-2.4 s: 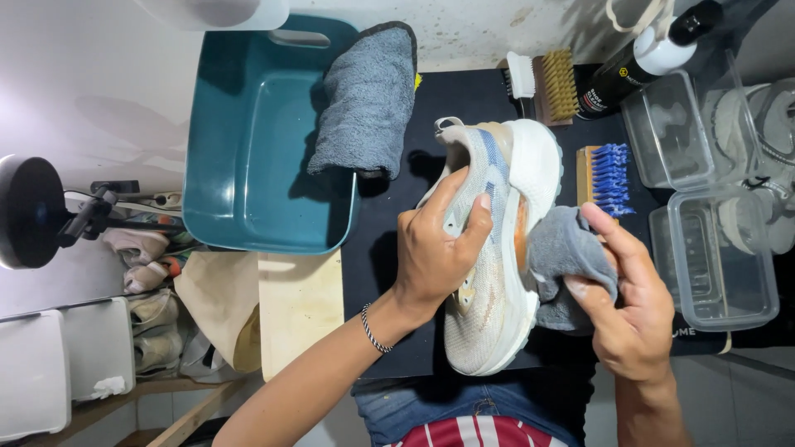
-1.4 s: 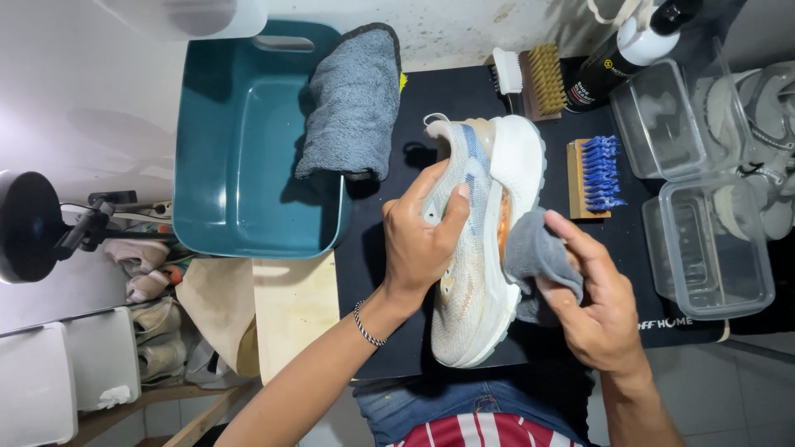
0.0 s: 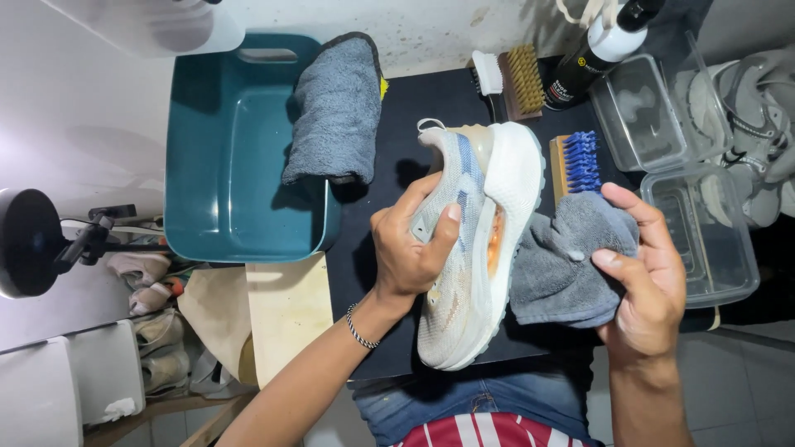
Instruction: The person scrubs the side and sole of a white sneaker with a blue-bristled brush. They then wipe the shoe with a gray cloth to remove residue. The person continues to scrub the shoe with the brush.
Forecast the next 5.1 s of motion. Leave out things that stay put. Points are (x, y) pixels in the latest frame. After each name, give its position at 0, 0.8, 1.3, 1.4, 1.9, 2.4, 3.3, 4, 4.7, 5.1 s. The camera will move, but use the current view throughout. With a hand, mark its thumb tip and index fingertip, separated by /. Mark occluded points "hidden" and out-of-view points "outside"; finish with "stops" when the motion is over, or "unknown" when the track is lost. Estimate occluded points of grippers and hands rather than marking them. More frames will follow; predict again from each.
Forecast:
white sneaker: (477, 245) (477, 242) (471, 241) (469, 240) (474, 239) (471, 243) (471, 241) (461, 227) (456, 219) (465, 218)
small gray cloth: (571, 261) (523, 227) (544, 256) (555, 256) (506, 205) (560, 262) (538, 259) (549, 116) (533, 125) (521, 118)
left hand: (452, 210)/(450, 183) (464, 216)/(443, 176) (450, 206)/(434, 174) (447, 204)/(434, 172) (457, 209)/(431, 170) (450, 210)/(438, 177) (452, 204)/(444, 172) (426, 221)/(422, 184) (421, 187)/(409, 161) (432, 186)/(422, 162)
right hand: (603, 253)/(611, 190) (520, 240)/(553, 174) (555, 240)/(537, 202) (578, 233)/(563, 196) (510, 223)/(512, 173) (579, 238)/(556, 215) (552, 274)/(525, 242) (563, 127)/(584, 74) (549, 127)/(560, 86) (519, 122)/(542, 87)

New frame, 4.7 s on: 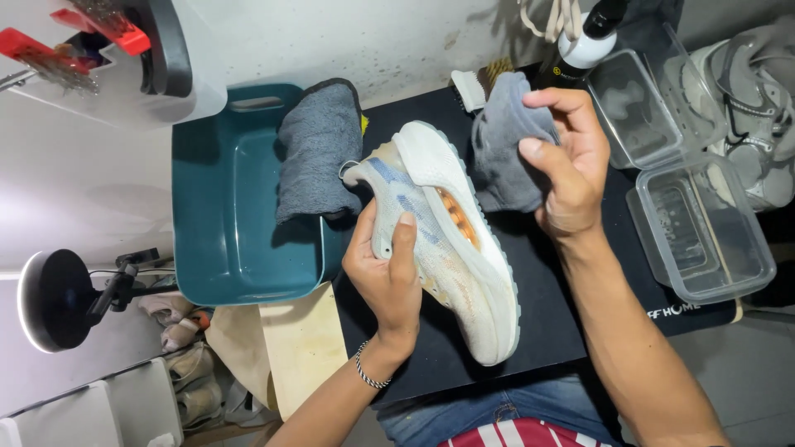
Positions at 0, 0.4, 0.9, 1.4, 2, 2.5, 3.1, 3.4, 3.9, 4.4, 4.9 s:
white sneaker: (445, 241) (453, 239) (470, 260) (479, 260) (471, 250) (520, 327) (483, 338) (505, 321) (516, 327) (511, 321) (508, 314)
small gray cloth: (509, 143) (497, 137) (473, 103) (443, 159) stops
blue-bristled wooden brush: (594, 181) (594, 181) (594, 181) (594, 181) (594, 181) (594, 181) (594, 181) (594, 181) (594, 181) (594, 181) (702, 220)
left hand: (406, 215)/(394, 190) (417, 213)/(407, 189) (444, 278)/(430, 246) (446, 279)/(434, 260) (448, 267)/(424, 237) (364, 431)/(330, 393) (433, 352)/(415, 317) (470, 379)/(431, 323) (515, 295)/(463, 217) (504, 321)/(487, 184) (498, 328)/(476, 184)
right hand: (525, 143)/(533, 101) (496, 139)/(514, 104) (508, 118)/(533, 63) (473, 152)/(453, 126) (528, 359)/(518, 215) (603, 352)/(529, 241) (528, 252)/(507, 222) (586, 220)/(504, 170) (558, 216)/(547, 200) (549, 220)/(616, 161) (720, 214)/(775, 178)

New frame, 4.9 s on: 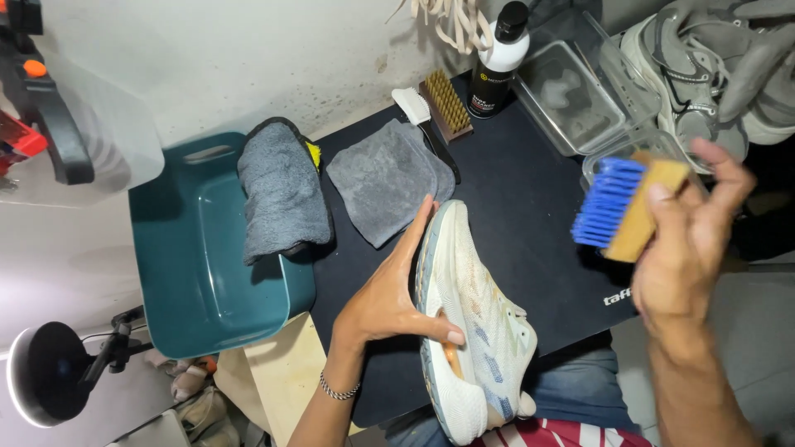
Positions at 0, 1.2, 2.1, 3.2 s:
white sneaker: (472, 323) (471, 324) (467, 324) (462, 349)
blue-bristled wooden brush: (627, 207) (672, 194) (731, 187) (456, 280)
left hand: (462, 339)/(426, 198) (468, 328)/(433, 202) (465, 329)/(428, 203) (464, 327)/(440, 216)
right hand: (659, 193)/(701, 151) (672, 204)/(708, 135) (778, 164)/(726, 158) (433, 333)/(439, 304)

